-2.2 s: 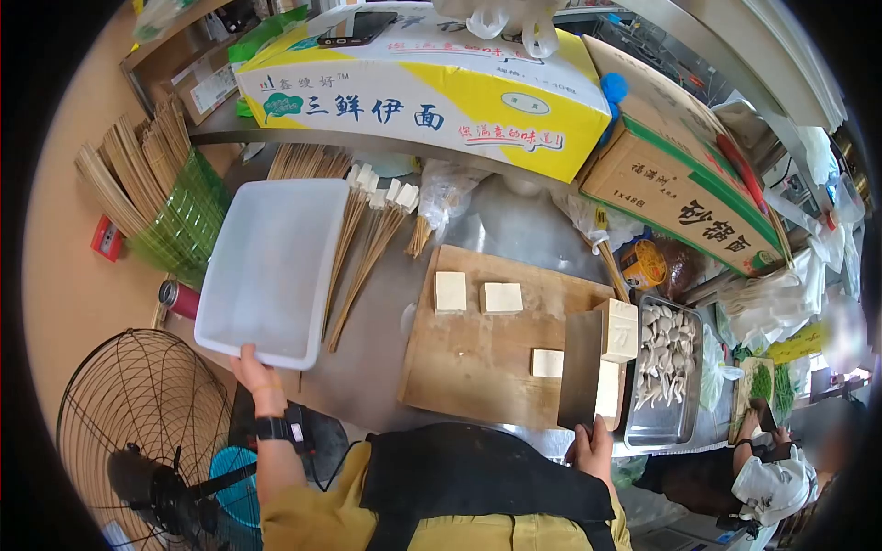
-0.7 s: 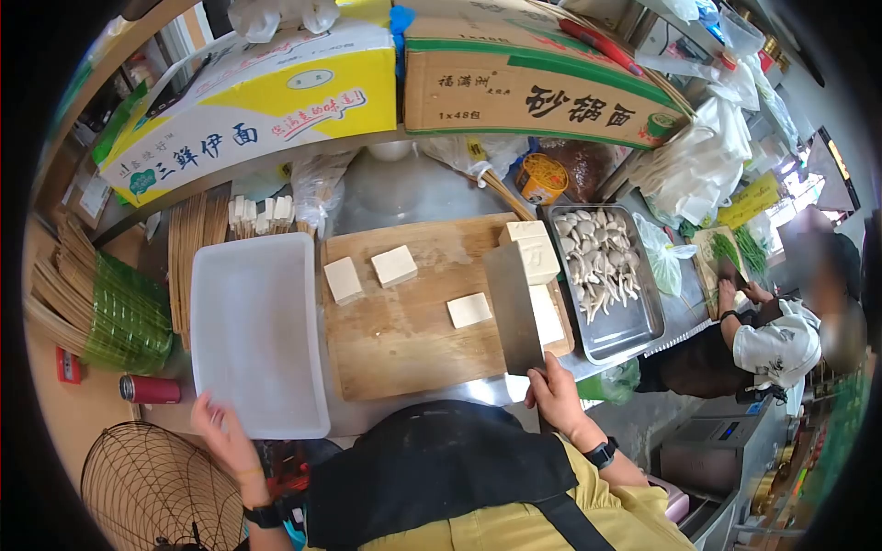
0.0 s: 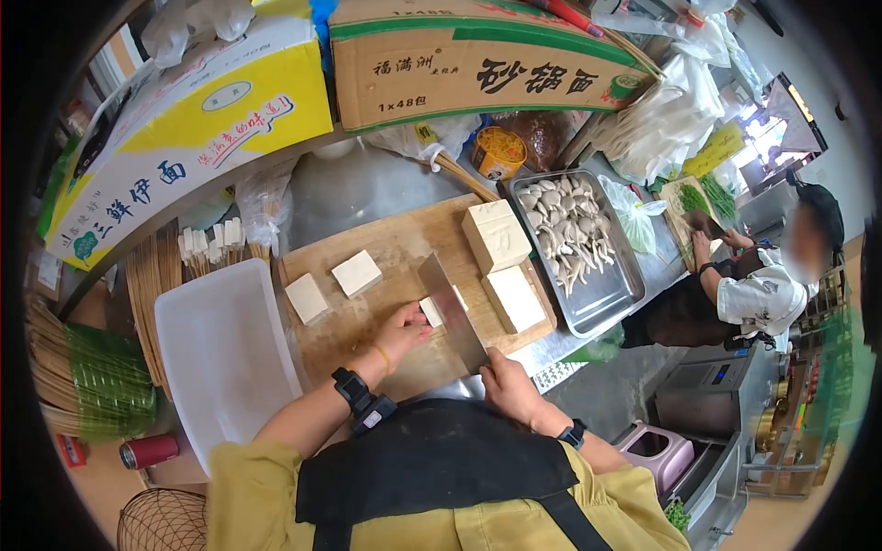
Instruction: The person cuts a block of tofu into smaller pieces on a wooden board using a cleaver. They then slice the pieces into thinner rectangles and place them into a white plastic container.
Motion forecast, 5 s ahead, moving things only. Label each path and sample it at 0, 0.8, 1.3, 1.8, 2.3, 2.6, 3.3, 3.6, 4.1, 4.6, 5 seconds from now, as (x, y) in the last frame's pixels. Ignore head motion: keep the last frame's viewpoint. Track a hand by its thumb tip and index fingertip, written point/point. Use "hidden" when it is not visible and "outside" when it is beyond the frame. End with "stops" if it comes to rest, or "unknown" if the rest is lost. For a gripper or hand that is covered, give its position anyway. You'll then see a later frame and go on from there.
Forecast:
steel cleaver: (453, 313) (442, 314) (459, 301) (455, 304) (453, 306) (468, 294) (464, 301) (468, 299) (475, 293) (472, 294) (466, 298)
left hand: (424, 325)/(421, 304) (436, 329)/(421, 298) (439, 326)/(422, 293) (443, 322)/(429, 292) (443, 320)/(428, 291) (444, 322)/(427, 291) (450, 315)/(438, 288) (450, 317)/(436, 287) (457, 311)/(446, 278) stops
right hand: (483, 370)/(487, 363) (473, 368)/(478, 360) (487, 359)/(493, 350) (486, 360)/(491, 350) (482, 359)/(486, 352) (498, 356)/(501, 344) (495, 357)/(498, 346) (497, 351)/(500, 344) (507, 350)/(510, 341) (505, 350)/(507, 341) (499, 350)/(502, 342)

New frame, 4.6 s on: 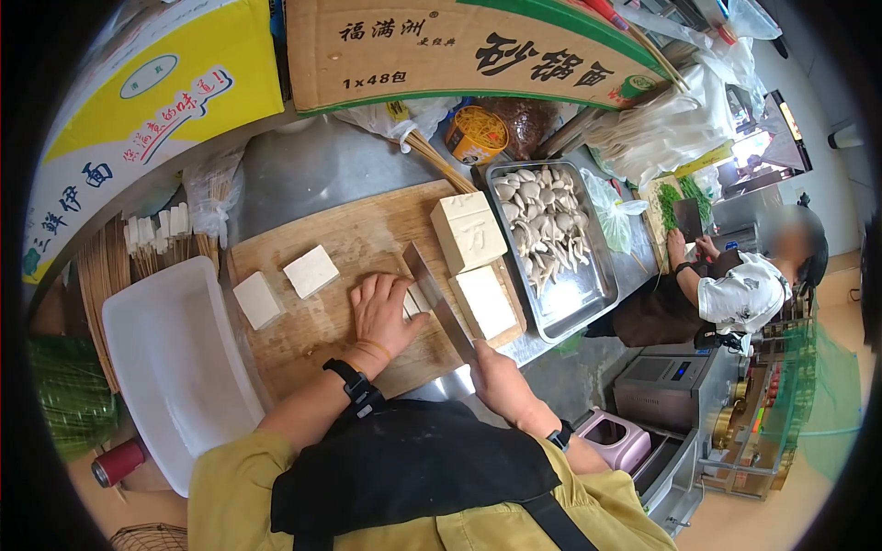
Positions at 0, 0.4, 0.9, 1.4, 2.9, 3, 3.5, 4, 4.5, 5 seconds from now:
steel cleaver: (440, 302) (433, 303) (453, 294) (498, 298) (465, 314) (456, 315) (458, 314) (454, 330) (458, 326) (463, 316)
small tofu block: (415, 300) (414, 300) (416, 307) (418, 315) (232, 343) (185, 331) (210, 303) stops
small tofu block: (311, 271) (311, 271) (311, 271) (311, 271) (311, 271) (311, 271) (311, 271) (319, 267) (319, 264) (411, 303)
thin tofu offcut: hidden hidden hidden (406, 266) (420, 237) stops
left hand: (423, 315)/(412, 283) (423, 315)/(412, 285) (396, 269)/(424, 266) (412, 265)/(421, 255) (217, 351)/(229, 303) (188, 333)/(187, 304) (198, 301)/(174, 298) (330, 301)/(317, 240) (330, 286)/(317, 243) (417, 330)/(414, 281)
right hand: (474, 365)/(477, 355) (467, 363)/(470, 354) (488, 366)/(480, 353) (512, 370)/(498, 352) (487, 387)/(483, 363) (482, 390)/(479, 367) (476, 388)/(476, 362) (486, 387)/(489, 373) (483, 385)/(488, 370) (484, 382)/(480, 368)

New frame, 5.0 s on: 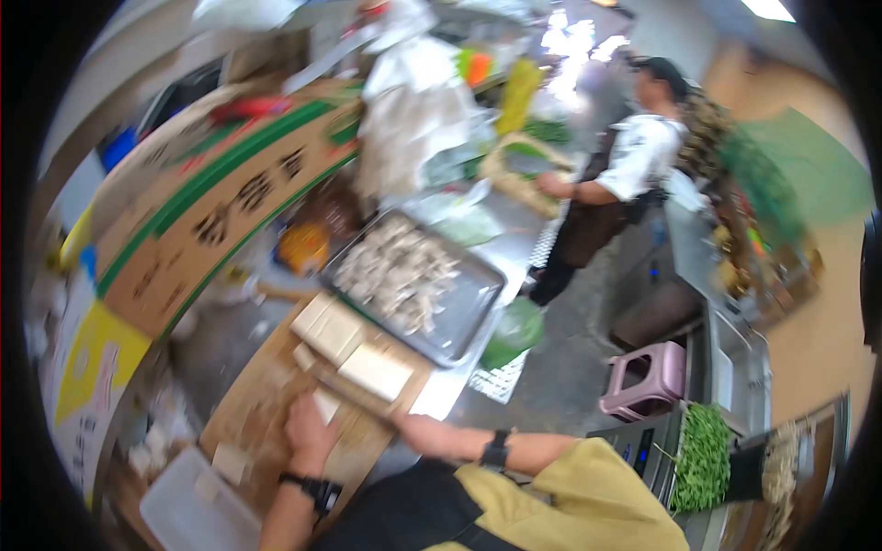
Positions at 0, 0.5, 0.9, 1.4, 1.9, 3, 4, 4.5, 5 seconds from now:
steel cleaver: (354, 394) (348, 406) (347, 396) (349, 393) (334, 401) (315, 416) (260, 437) (321, 393) (321, 401)
small tofu block: (322, 406) (319, 411) (322, 408) (316, 411) (312, 412) (319, 410) (294, 422) (294, 422) (312, 412)
tofu slice: hidden hidden hidden hidden hidden hidden (227, 464) (199, 481) (202, 487)
left hand: (337, 423)/(310, 390) (301, 429)/(302, 421) (302, 425)/(304, 416) (327, 431)/(298, 407) (322, 429)/(294, 409) (316, 421)/(308, 414) (231, 465)/(225, 464) (204, 478)/(191, 486) (310, 417)/(307, 411)
right hand: (407, 432)/(399, 423) (401, 434)/(394, 425) (399, 430)/(392, 420) (394, 428)/(393, 416) (382, 442)/(385, 433) (365, 451)/(364, 439) (322, 467)/(320, 456) (374, 435)/(371, 423) (370, 437)/(368, 424)

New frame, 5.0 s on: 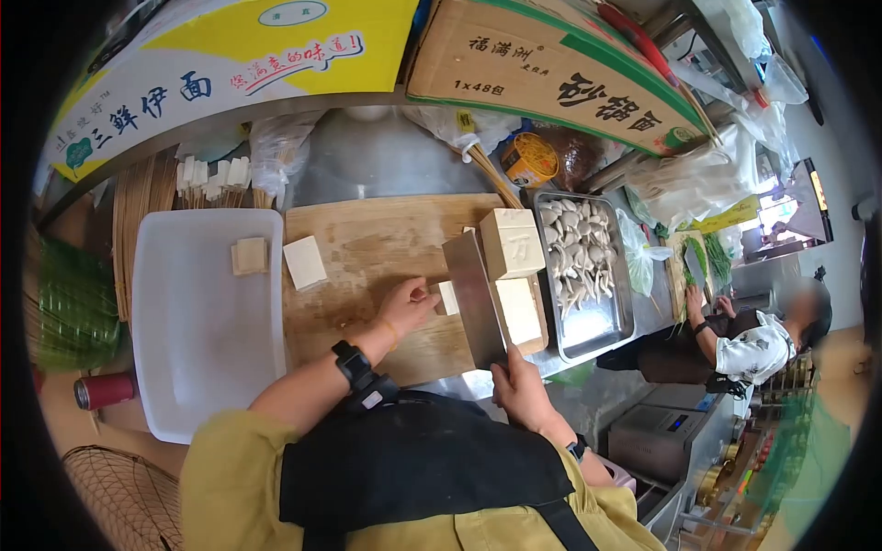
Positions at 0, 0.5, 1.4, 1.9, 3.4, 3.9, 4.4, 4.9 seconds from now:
steel cleaver: (475, 299) (470, 301) (453, 300) (427, 286) (471, 301) (447, 292) (485, 292) (505, 298)
tofu slice: hidden hidden hidden (356, 271) (225, 259) stops
tofu slice: hidden hidden hidden hidden hidden (425, 283) (206, 253) (210, 257)
left hand: (435, 297)/(427, 286) (443, 297)/(434, 284) (443, 298)/(424, 285) (356, 274)/(339, 256) (453, 293)/(441, 284) (431, 284)/(416, 272) (214, 252)/(196, 256) (439, 292)/(432, 275)
right hand: (492, 367)/(498, 354) (489, 365)/(496, 359) (474, 361)/(479, 350) (462, 365)/(464, 343) (490, 359)/(497, 341) (478, 365)/(480, 350) (501, 367)/(507, 344) (516, 364)/(523, 353)

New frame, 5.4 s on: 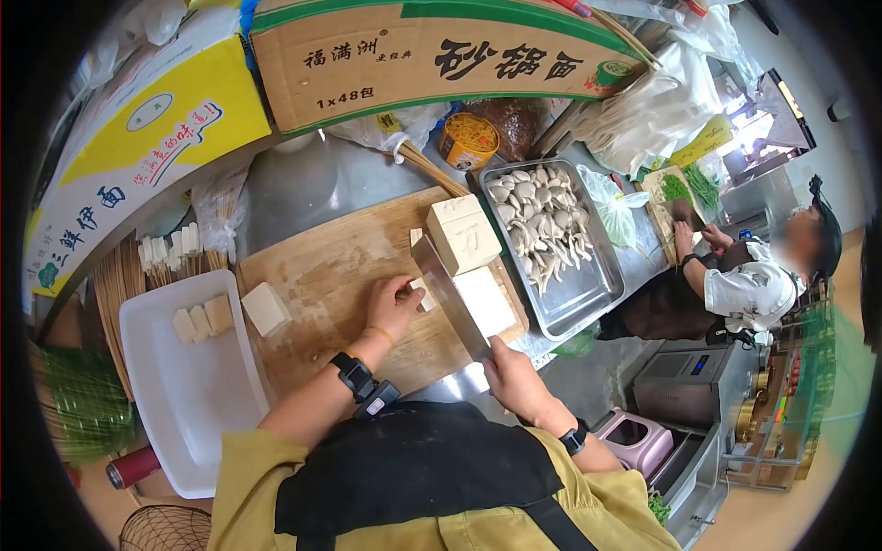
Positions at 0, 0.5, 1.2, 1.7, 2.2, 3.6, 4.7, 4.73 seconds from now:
steel cleaver: (451, 298) (443, 300) (437, 299) (433, 296) (441, 300) (396, 291) (490, 287) (490, 290)
small tofu block: (423, 293) (422, 293) (422, 292) (425, 291) (405, 294) (167, 335) stops
thin tofu piece: hidden hidden hidden hidden hidden (357, 293) (399, 238) (404, 238)
left hand: (422, 293)/(414, 282) (422, 293)/(412, 281) (421, 293)/(410, 282) (421, 292)/(410, 280) (411, 296)/(391, 279) (215, 313)/(230, 295) (404, 240)/(403, 234) (408, 240)/(406, 232)
right hand: (485, 362)/(490, 350) (478, 363)/(484, 349) (475, 358)/(476, 348) (461, 351)/(464, 337) (471, 361)/(474, 346) (435, 361)/(427, 342) (504, 358)/(500, 339) (505, 359)/(502, 341)

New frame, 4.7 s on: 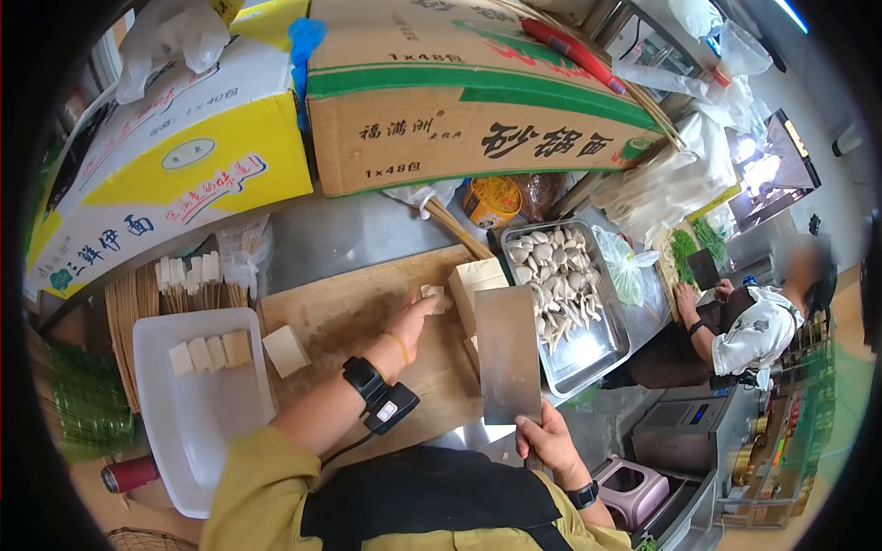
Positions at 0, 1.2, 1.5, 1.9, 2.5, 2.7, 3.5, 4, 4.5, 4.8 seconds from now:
steel cleaver: (509, 355) (445, 373) (447, 372) (446, 366) (446, 365) (448, 365) (449, 363) (445, 361) stops
small tofu block: (287, 351) (294, 351) (297, 349) (341, 352) (342, 362) (341, 362) (409, 355) stops
left hand: (432, 300)/(430, 291) (301, 369)/(307, 341) (306, 367)/(307, 343) (351, 366)/(339, 335) (335, 375)/(357, 349) (336, 377)/(350, 349) (389, 356)/(377, 341) (397, 381)/(395, 339) (403, 380)/(391, 342) (404, 379)/(391, 344)
right hand: (519, 419)/(516, 402) (482, 426)/(481, 411) (483, 422)/(482, 409) (481, 414)/(481, 405) (478, 414)/(479, 395) (478, 414)/(478, 393) (479, 408)/(481, 400) (476, 411)/(479, 401) stops

